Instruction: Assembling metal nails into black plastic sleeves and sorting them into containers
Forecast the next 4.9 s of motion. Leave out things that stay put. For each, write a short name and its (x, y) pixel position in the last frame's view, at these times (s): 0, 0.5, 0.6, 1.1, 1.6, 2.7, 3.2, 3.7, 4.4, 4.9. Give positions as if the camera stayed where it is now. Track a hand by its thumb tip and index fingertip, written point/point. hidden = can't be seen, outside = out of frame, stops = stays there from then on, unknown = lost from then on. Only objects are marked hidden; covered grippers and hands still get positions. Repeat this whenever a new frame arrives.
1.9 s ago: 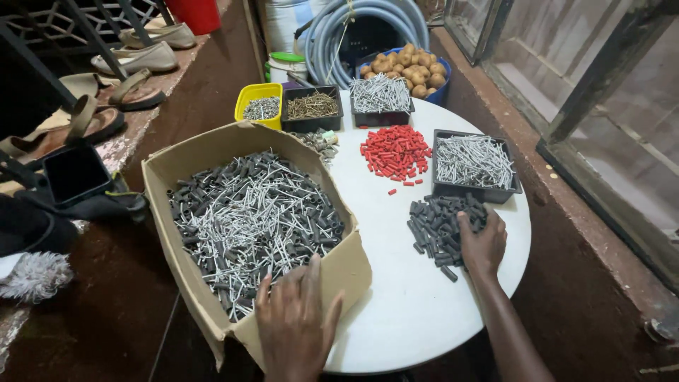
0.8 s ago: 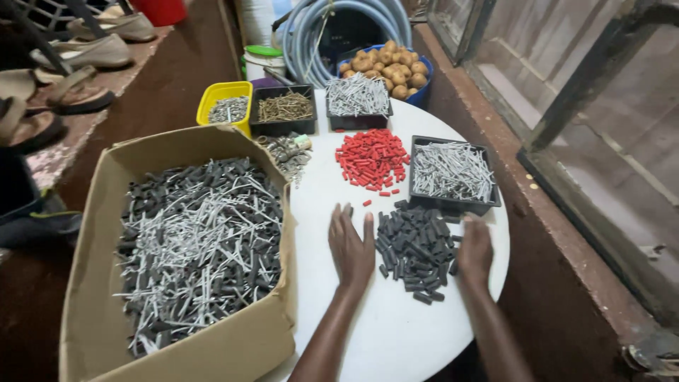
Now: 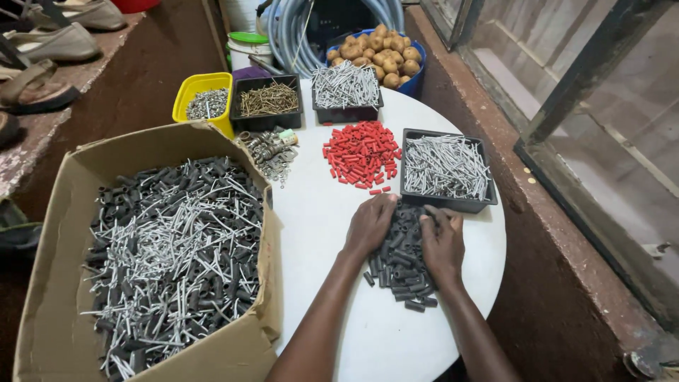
pile of black plastic sleeves: (404, 255) (381, 270) (376, 274) (374, 271) (371, 263) (372, 255) (372, 255) (369, 267) (385, 259) (373, 266)
small red plastic plug: hidden hidden hidden (343, 232) hidden (391, 288) (425, 286) (426, 270) (419, 245) (423, 232)
left hand: (395, 194)/(395, 207) (367, 212)/(376, 216) (358, 216)/(369, 220) (323, 243)/(326, 230) (344, 229)/(333, 222) (396, 294)/(395, 288) (407, 347)/(394, 333) (399, 316)/(377, 311) (403, 248)/(397, 244) (386, 227)/(383, 224)
right hand: (424, 217)/(427, 209) (397, 230)/(399, 218) (392, 232)/(392, 219) (422, 302)/(436, 276) (385, 281)/(403, 255) (397, 297)/(402, 274) (423, 287)/(427, 278) (424, 271)/(428, 264) (421, 253)/(422, 246) (427, 239)/(428, 232)

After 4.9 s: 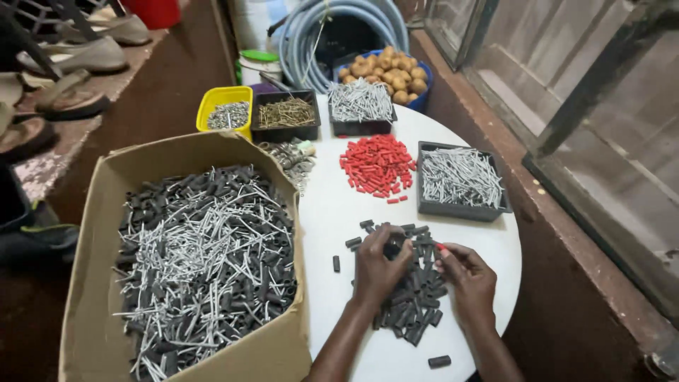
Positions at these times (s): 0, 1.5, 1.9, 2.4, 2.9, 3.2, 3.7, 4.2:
small red plastic plug: (439, 247) (380, 191) (377, 187) (371, 190) hidden hidden hidden hidden
black plastic sleeve: (393, 248) (366, 192) (369, 192) (368, 193) (371, 192) (371, 187) (363, 188) (338, 188)
left hand: (407, 241)/(403, 238) (365, 195)/(368, 187) (365, 194)/(369, 187) (362, 192)/(369, 188) (366, 194)/(368, 185) (356, 194)/(363, 182) (371, 195)/(365, 185) (344, 194)/(340, 177)
right hand: (443, 253)/(444, 247) (383, 190)/(386, 181) (383, 188)/(383, 181) (375, 193)/(374, 186) (375, 195)/(377, 185) (381, 195)/(381, 189) (375, 199)/(376, 191) (388, 203)/(378, 186)

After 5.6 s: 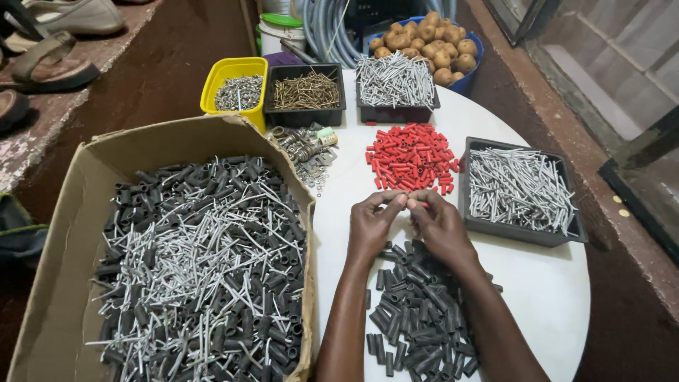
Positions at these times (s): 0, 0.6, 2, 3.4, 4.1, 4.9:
black plastic sleeve: hidden (389, 190) (398, 190) (394, 201) (357, 180) (337, 200)
left hand: (406, 198)/(405, 192) (380, 190)/(390, 189) (386, 187)/(398, 191) (386, 188)/(398, 190) (386, 185)/(390, 213) (351, 183)/(372, 184)
right hand: (411, 203)/(407, 198) (431, 193)/(423, 180) (414, 203)/(412, 200) (395, 217)/(401, 182) (360, 189)/(355, 170) (376, 187)/(364, 161)

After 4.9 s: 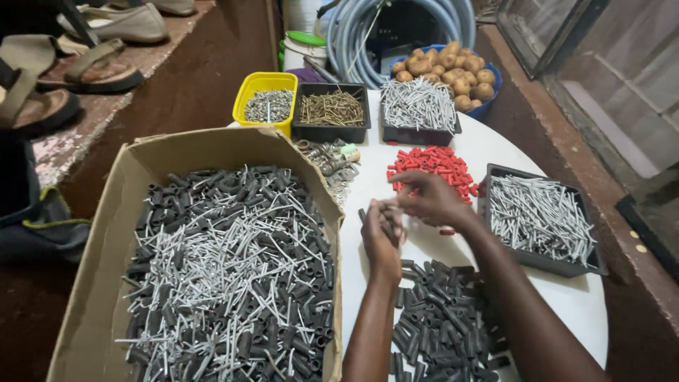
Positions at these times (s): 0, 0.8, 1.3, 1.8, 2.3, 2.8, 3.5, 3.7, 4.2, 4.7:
black plastic sleeve: (387, 228) (401, 232) (400, 228) (402, 224) (408, 223) (425, 211) (424, 215) (422, 213) (416, 208) (421, 211)
small red plastic plug: hidden (428, 226) (413, 230) (411, 225) hidden hidden hidden hidden hidden hidden
left hand: (377, 202)/(397, 204) (403, 222)/(391, 195) (400, 216)/(392, 194) (395, 213)/(394, 194) (395, 205)/(399, 185) (413, 210)/(422, 205) (425, 227)/(431, 213) (423, 222)/(433, 212) (409, 211)/(410, 204) (413, 212)/(413, 204)
right hand: (400, 207)/(389, 181) (437, 238)/(438, 232) (415, 234)/(417, 223) (415, 230)/(413, 218) (414, 231)/(417, 219) (436, 218)/(440, 202) (429, 234)/(431, 226) (431, 228)/(434, 223) (438, 211)/(439, 204) (434, 215)/(433, 208)

